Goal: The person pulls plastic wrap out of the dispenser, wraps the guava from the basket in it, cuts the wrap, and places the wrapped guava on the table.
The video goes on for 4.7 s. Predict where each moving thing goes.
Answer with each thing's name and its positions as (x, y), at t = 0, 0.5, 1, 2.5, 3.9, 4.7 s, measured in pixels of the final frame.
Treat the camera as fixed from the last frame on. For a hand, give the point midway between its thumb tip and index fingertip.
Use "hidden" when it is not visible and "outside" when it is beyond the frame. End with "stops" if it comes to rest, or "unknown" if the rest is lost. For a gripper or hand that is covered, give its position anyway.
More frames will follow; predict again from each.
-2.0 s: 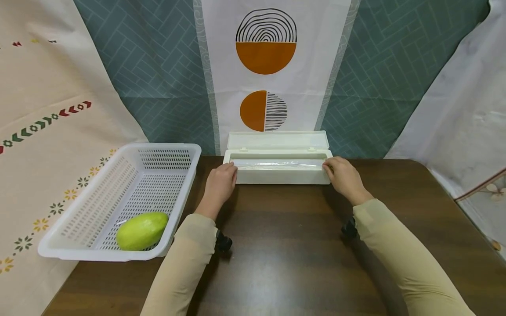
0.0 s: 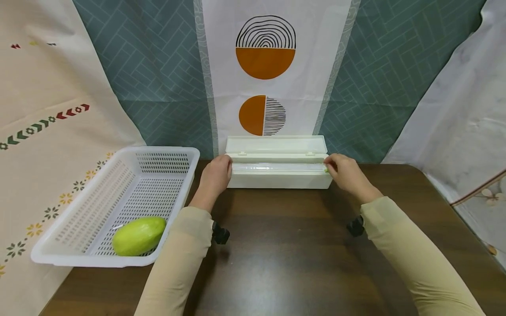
left hand: (228, 164) (229, 162) (228, 161) (227, 157) stops
right hand: (325, 164) (325, 163) (326, 162) (328, 159) (330, 157) (331, 154)

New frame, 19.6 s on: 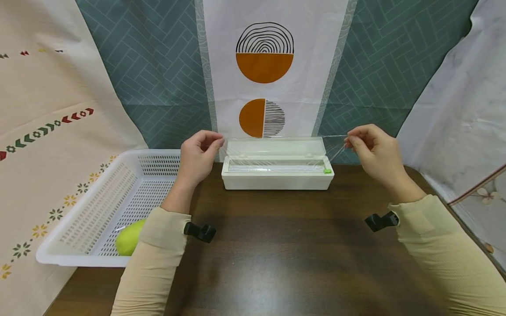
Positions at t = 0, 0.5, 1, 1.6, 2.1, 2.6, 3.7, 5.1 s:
right hand: (348, 136) (349, 135) (350, 135) (351, 133) (352, 133) (353, 133) (357, 131) (362, 137)

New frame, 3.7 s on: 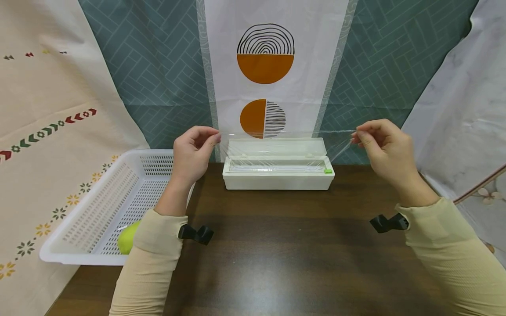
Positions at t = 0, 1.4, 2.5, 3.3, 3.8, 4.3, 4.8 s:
clear plastic wrap: (283, 149) (284, 152) (286, 162) (287, 173) (288, 182) (288, 188) (287, 195)
left hand: (216, 135) (215, 142) (215, 156) (220, 173) (223, 186) (226, 196) (227, 208)
right hand: (357, 132) (362, 137) (364, 157) (367, 171) (365, 183) (362, 194) (358, 208)

